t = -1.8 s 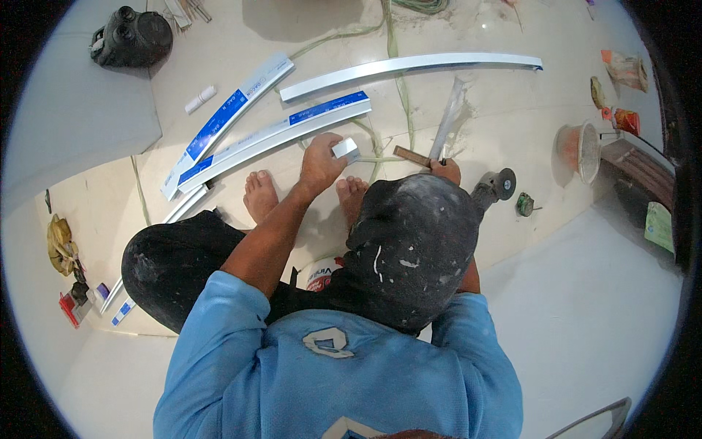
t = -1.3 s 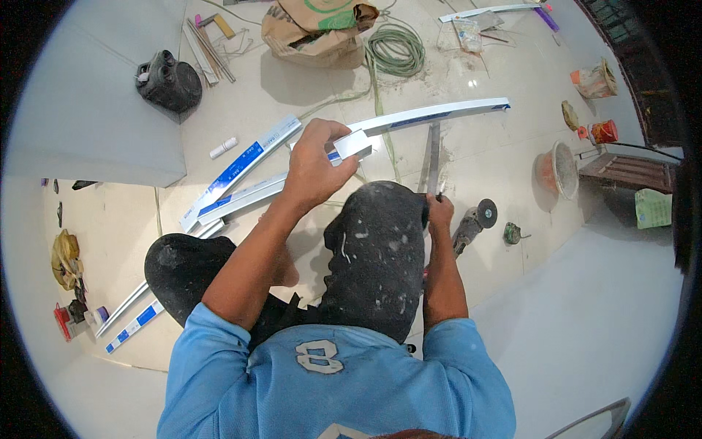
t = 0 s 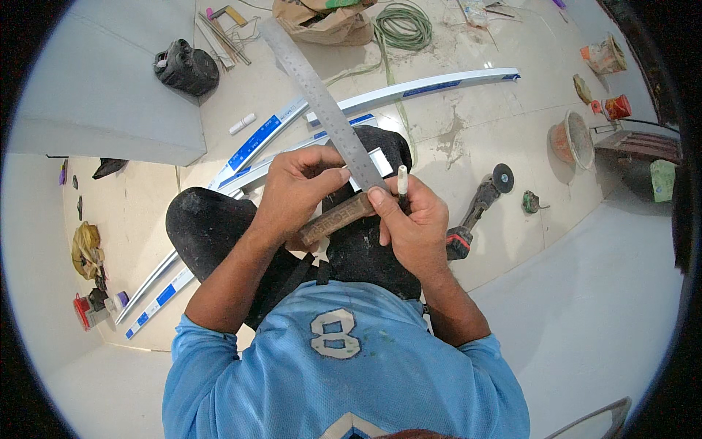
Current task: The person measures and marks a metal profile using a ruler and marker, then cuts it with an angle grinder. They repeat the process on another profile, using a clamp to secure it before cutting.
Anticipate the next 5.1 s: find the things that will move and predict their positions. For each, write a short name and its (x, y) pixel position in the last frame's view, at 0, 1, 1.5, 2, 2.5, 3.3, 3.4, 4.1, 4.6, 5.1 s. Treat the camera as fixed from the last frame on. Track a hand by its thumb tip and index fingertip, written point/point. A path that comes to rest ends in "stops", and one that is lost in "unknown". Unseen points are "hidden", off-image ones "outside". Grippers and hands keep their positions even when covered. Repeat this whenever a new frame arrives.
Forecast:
black marker with white cap: (403, 188) (402, 195) (421, 168) (410, 158) (406, 159) (405, 161) (405, 162) (465, 175) (419, 194) (417, 197)
left hand: (345, 172)/(349, 166) (355, 181)/(355, 176) stops
right hand: (374, 192)/(374, 193) (363, 199)/(368, 196) (384, 204)/(390, 142) (390, 186)/(380, 152) (388, 186)/(378, 154) (386, 185)/(375, 151) (386, 186)/(375, 151) (439, 170)/(428, 145) (383, 194)/(391, 172) (375, 197)/(385, 178)

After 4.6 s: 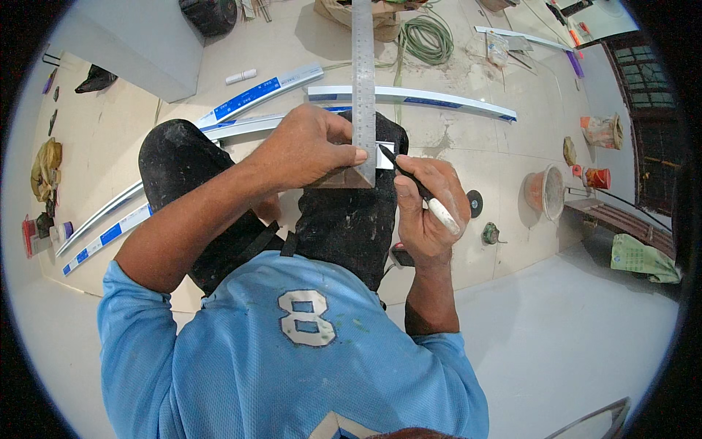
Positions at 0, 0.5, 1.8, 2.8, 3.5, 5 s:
black marker with white cap: (422, 191) (421, 193) (407, 155) (410, 150) (409, 155) (404, 168)
left hand: (361, 157)/(355, 154) (363, 158)/(357, 155) (362, 147)/(356, 141) (359, 160)/(358, 135) (354, 166)/(357, 135) (346, 180)/(351, 145)
right hand: (388, 181)/(402, 163) (381, 181)/(396, 166) (387, 160)/(397, 127) (387, 147)/(389, 126) (386, 151)/(388, 130) (380, 162)/(382, 138)

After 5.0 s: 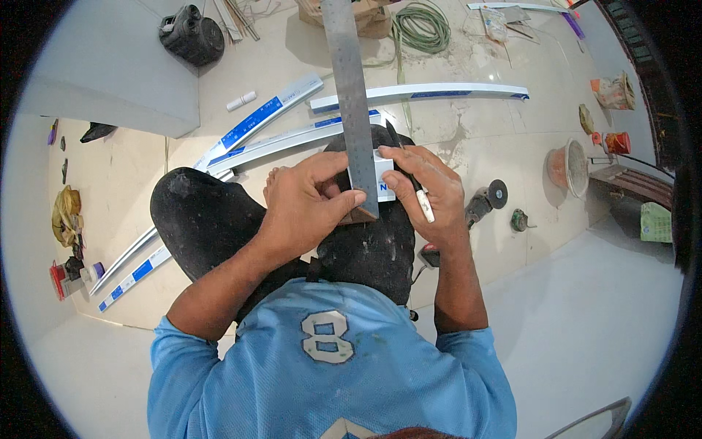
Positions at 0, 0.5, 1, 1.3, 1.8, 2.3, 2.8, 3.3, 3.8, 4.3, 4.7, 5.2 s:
steel try square with brown handle: (354, 112) (342, 109) (346, 112) (345, 110) (345, 111) (343, 111) (342, 111) (342, 109) (340, 110) (330, 113) (333, 111) (334, 109)
black marker with white cap: (412, 178) (407, 173) (408, 175) (409, 174) (408, 174) (408, 174) (408, 175) (407, 174) (420, 178) (400, 231) (397, 228) (390, 230)
right hand: (387, 176)/(385, 150) (381, 176)/(382, 148) (381, 177)/(383, 147) (381, 176)/(383, 149) (382, 177)/(382, 150) (381, 175)/(381, 150) (381, 176)/(381, 151) (379, 176)/(381, 150) (394, 183)/(403, 151) (392, 232)/(398, 211) (384, 230)/(391, 206) (378, 232)/(381, 212)

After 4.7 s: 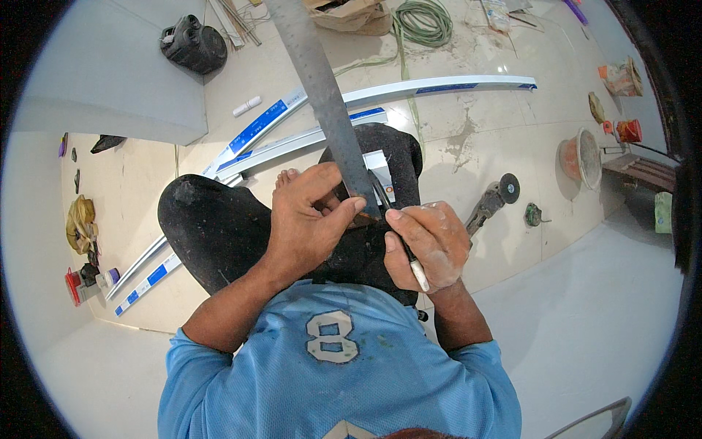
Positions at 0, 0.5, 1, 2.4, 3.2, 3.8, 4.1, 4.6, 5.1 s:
steel try square with brown handle: (332, 116) (333, 114) (334, 115) (338, 116) (348, 107) (351, 108) stops
short aluminium profile piece: (378, 175) (378, 173) (377, 170) (376, 166) (387, 166) stops
black marker with white cap: (400, 233) (394, 236) (396, 237) (401, 154) (414, 171) stops
left hand: (354, 208)/(355, 162) (354, 206)/(353, 161) (354, 200)/(352, 153) (348, 187)/(343, 142) (357, 198)/(354, 164) (365, 197)/(363, 163) (363, 197)/(363, 167) (367, 197)/(365, 160) (367, 197)/(366, 159)
right hand: (389, 235)/(393, 212) (383, 237)/(383, 217) (385, 241)/(386, 219) (391, 187)/(386, 138) (393, 183)/(399, 152) stops

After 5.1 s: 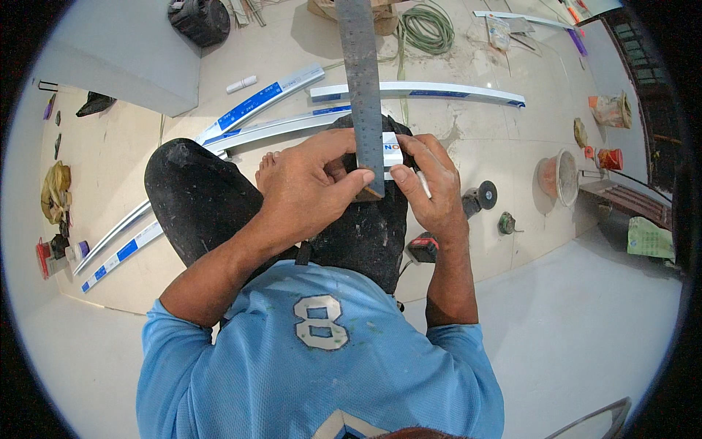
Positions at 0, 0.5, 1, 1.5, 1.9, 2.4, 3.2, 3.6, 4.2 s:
steel try square with brown handle: (365, 94) (362, 94) (363, 93) (362, 93) (363, 90) (359, 86) (356, 88) (341, 82) (354, 73)
short aluminium profile piece: (391, 154) (388, 154) (389, 153) (389, 153) (388, 153) (387, 148) (385, 147) (377, 130) (384, 137)
black marker with white cap: (414, 164) (412, 163) (413, 163) (416, 163) (409, 214) (397, 215) (427, 162) (414, 134) (417, 146)
left hand: (366, 179)/(367, 143) (364, 179)/(366, 146) (364, 180)/(367, 147) (364, 179)/(366, 148) (363, 175)/(365, 149) (360, 168)/(361, 146) (360, 163)/(359, 142) (349, 156)/(352, 117) (355, 157)/(359, 104)
right hand: (394, 167)/(400, 142) (392, 166)/(400, 142) (392, 167)/(401, 143) (398, 167)/(408, 137) (400, 219)/(408, 187) (386, 223)/(388, 193) (400, 182)/(411, 146) (392, 149)/(398, 122) (396, 143)/(401, 128)

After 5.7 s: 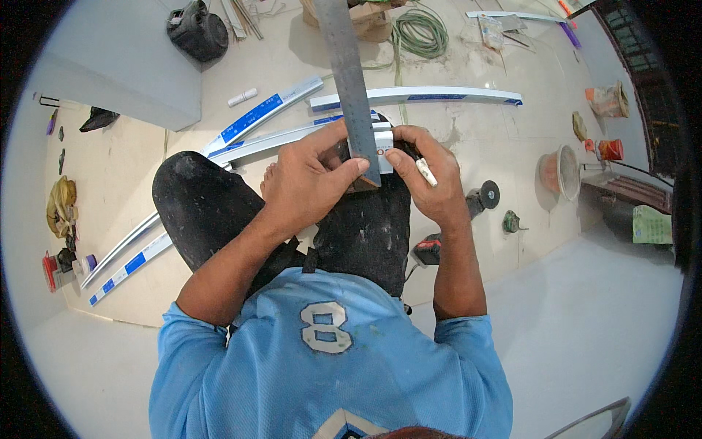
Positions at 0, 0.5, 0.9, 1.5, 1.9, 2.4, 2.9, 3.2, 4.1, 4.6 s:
black marker with white cap: (411, 154) (411, 151) (409, 155) (412, 163) (414, 165) (415, 164) (415, 160) (419, 196) (406, 233) (405, 128)
left hand: (356, 169)/(355, 122) (358, 164)/(354, 117) (359, 168)/(357, 123) (365, 173)/(366, 126) (367, 172)/(366, 127) (368, 173)/(367, 127) (370, 173)/(370, 128) (366, 170)/(365, 127) (361, 164)/(359, 121) (358, 150)/(357, 115)
right hand: (391, 154)/(395, 137) (386, 147)/(392, 132) (384, 160)/(395, 136) (386, 167)/(397, 143) (385, 168)/(398, 144) (386, 168)/(398, 142) (396, 163)/(406, 136) (409, 198)/(414, 162) (394, 236)/(396, 204) (395, 160)/(389, 109)

